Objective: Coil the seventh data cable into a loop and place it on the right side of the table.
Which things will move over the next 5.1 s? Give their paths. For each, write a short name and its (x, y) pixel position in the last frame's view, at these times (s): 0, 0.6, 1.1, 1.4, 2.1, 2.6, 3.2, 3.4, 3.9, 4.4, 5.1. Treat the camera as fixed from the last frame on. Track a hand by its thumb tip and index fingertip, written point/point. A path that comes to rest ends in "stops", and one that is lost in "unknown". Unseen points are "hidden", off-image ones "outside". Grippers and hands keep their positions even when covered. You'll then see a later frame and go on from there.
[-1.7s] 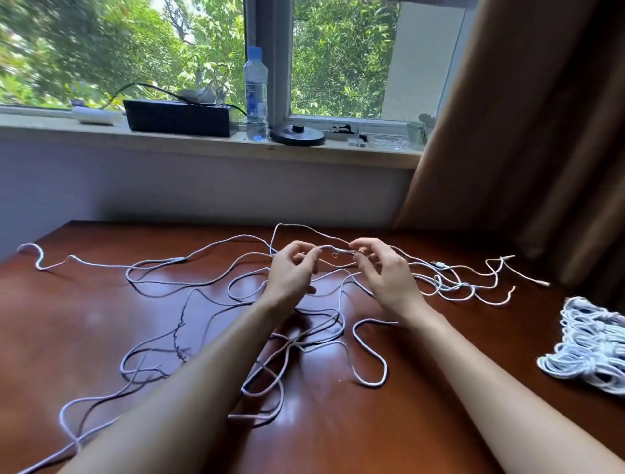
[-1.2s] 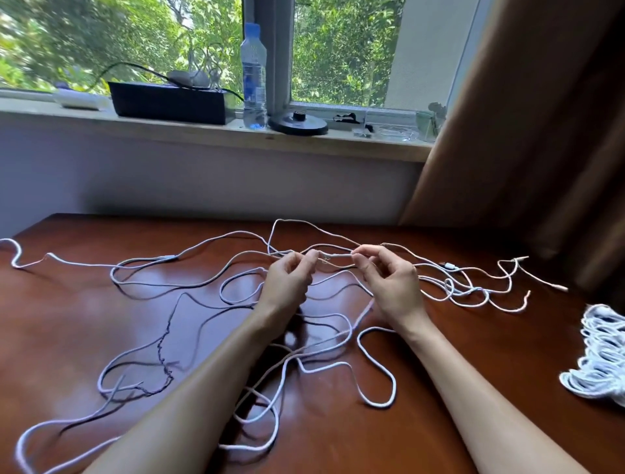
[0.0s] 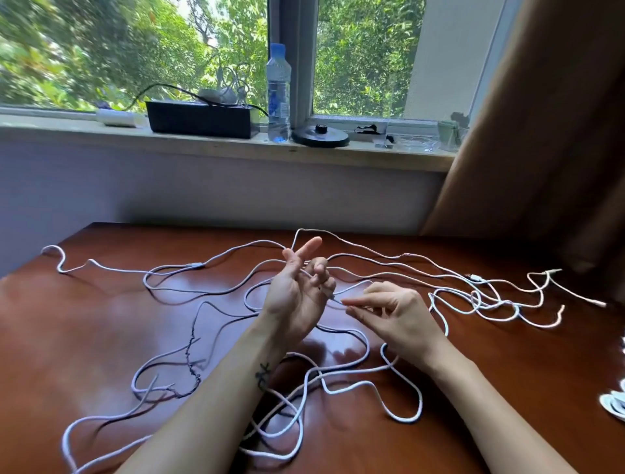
white data cable: (330, 296) (327, 295) (339, 291) (350, 283) (347, 259) (330, 265) (293, 272) (290, 271) (297, 268) (327, 288) (339, 285)
left hand: (298, 247)/(323, 242) (304, 244)/(316, 231) (334, 260)/(337, 245) (344, 293)/(349, 289) (326, 263)/(338, 322) (318, 269)/(340, 306) (283, 256)/(314, 249) (282, 250)/(307, 242) (308, 255)/(324, 249) (346, 307)/(353, 300) (349, 281)/(342, 319)
right hand: (347, 311)/(343, 300) (360, 293)/(359, 282) (367, 288)/(362, 262) (375, 277)/(392, 246) (377, 279)/(372, 274) (389, 273)/(394, 277) (353, 321)/(351, 318) (344, 326)/(344, 322) (360, 307)/(355, 296) (374, 281)/(372, 275) (386, 272)/(386, 280)

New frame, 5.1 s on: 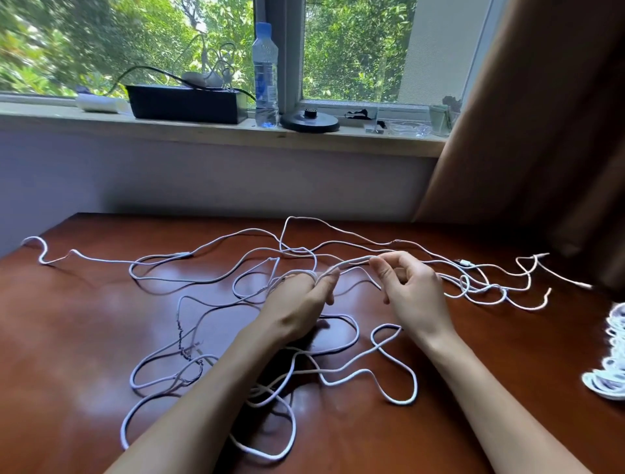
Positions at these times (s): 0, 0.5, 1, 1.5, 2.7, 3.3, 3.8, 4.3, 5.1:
white data cable: (327, 271) (315, 260) (277, 260) (275, 253) (304, 269) (307, 267) (311, 269) (287, 265) (278, 256)
left hand: (336, 267)/(330, 305) (318, 256)/(338, 311) (278, 245)/(296, 256) (254, 233)/(281, 226) (337, 276)/(333, 280) (322, 264)/(320, 298) (324, 261)/(325, 314) (292, 247)/(310, 272) (300, 249)/(313, 238)
right hand: (373, 257)/(374, 265) (365, 266)/(362, 262) (368, 270)/(364, 268) (336, 297)/(336, 298) (357, 270)/(358, 252) (355, 276)/(358, 273) (362, 267)/(360, 259) (354, 277)/(353, 276) (337, 299)/(339, 292)

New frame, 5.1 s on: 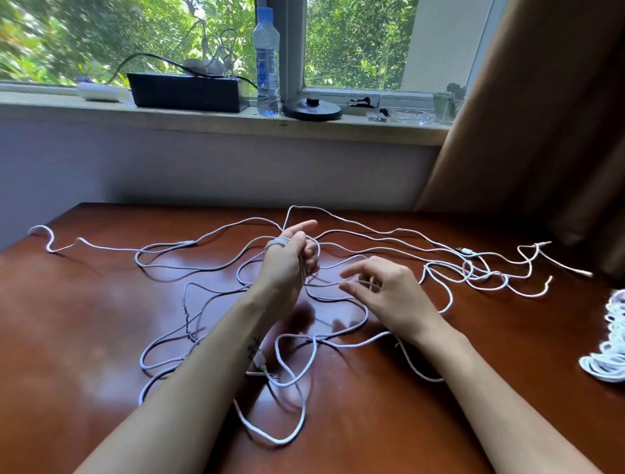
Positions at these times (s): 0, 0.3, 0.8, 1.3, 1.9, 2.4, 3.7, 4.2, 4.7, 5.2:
white data cable: (281, 243) (294, 249) (325, 281) (330, 296) (332, 291) (348, 270) (350, 272) (349, 277) (349, 275) (339, 262)
left hand: (303, 237)/(316, 225) (317, 244)/(334, 238) (310, 228)/(372, 293) (319, 237)/(367, 313) (319, 230)/(358, 308) (340, 262)/(344, 269) (333, 262)/(347, 252) (333, 270)/(345, 267) (331, 265)/(343, 263) (319, 250)/(329, 258)
right hand: (340, 285)/(342, 279) (344, 276)/(351, 272) (341, 281)/(344, 263) (337, 290)/(324, 266) (345, 283)/(348, 276) (362, 260)/(367, 269) (384, 247)/(378, 250) (381, 244)/(374, 246) (390, 242)/(383, 241) (353, 281)/(359, 285)

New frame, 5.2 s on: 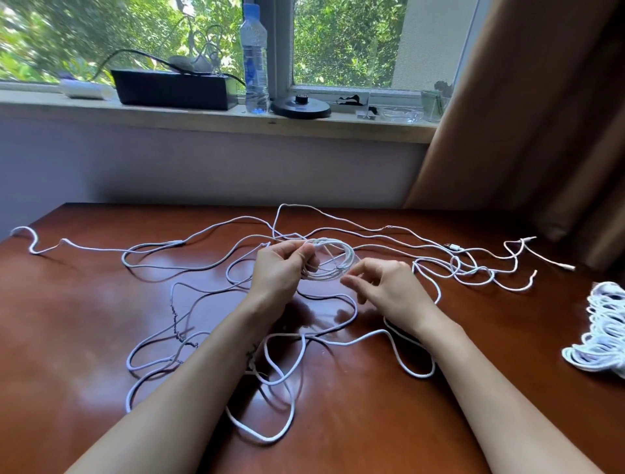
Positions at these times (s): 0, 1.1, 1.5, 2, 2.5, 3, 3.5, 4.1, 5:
white data cable: (328, 259) (330, 269) (345, 273) (350, 275) (347, 264) (329, 250) (326, 265) (343, 267) (344, 272)
left hand: (308, 247)/(318, 255) (317, 252)/(326, 257) (330, 260)/(341, 263) (333, 264)/(345, 268) (330, 255)/(341, 264) (306, 242)/(317, 255) (311, 252)/(313, 262) (318, 267)/(341, 252) (338, 270)/(337, 263)
right hand: (342, 279)/(348, 282) (349, 256)/(343, 262) (372, 245)/(363, 255) (370, 247)/(362, 255) (364, 254)/(361, 260) (329, 270)/(326, 284) (339, 265)/(334, 269) (358, 251)/(350, 254) (356, 253)/(352, 253)

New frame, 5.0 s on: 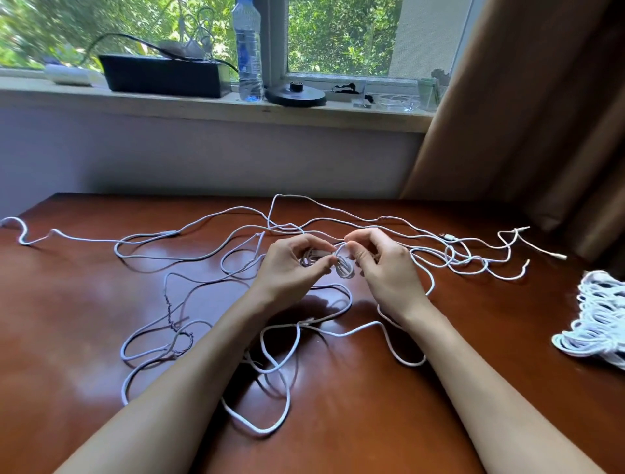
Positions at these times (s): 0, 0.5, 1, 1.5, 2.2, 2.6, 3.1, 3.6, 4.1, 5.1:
right hand: (351, 243)/(347, 243) (354, 250)/(352, 249) (354, 249)/(349, 250) (354, 250)/(348, 251) (358, 253)/(350, 257) (353, 254)/(351, 248) (354, 259)/(339, 255) (331, 279)/(329, 258) (359, 251)/(344, 244) (354, 250)/(345, 244)

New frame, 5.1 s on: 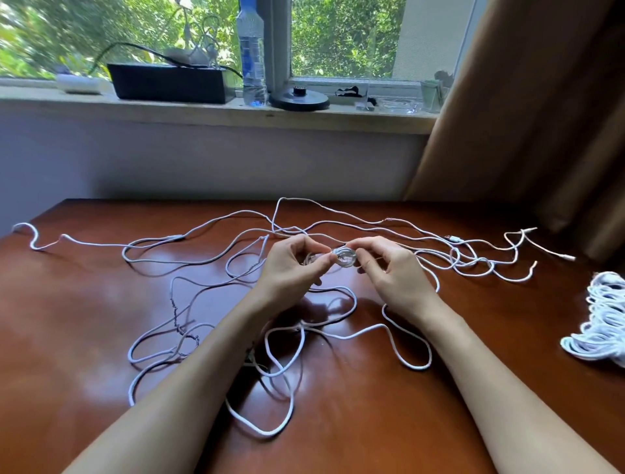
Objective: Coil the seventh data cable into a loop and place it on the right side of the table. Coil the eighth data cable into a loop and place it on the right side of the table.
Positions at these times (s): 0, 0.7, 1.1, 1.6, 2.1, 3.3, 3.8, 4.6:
white data cable: (340, 256) (356, 258) (419, 258) (530, 272) (577, 276) (566, 286) stops
white data cable: (474, 260) (474, 260) (474, 260) (474, 260) (474, 260) (474, 260) (520, 254) (528, 233)
left hand: (333, 256)/(327, 257) (349, 272)/(346, 258) (418, 269)/(410, 254) (526, 277)/(518, 264) (572, 279)/(561, 268) (544, 268)/(544, 257) (514, 243)/(510, 239) (509, 230)/(510, 228)
right hand: (358, 253)/(349, 247) (375, 258)/(371, 248) (441, 264)/(437, 254) (556, 283)/(552, 274) (604, 287)/(600, 280) (591, 271)/(578, 263) (547, 241)/(534, 226) (538, 220)/(538, 217)

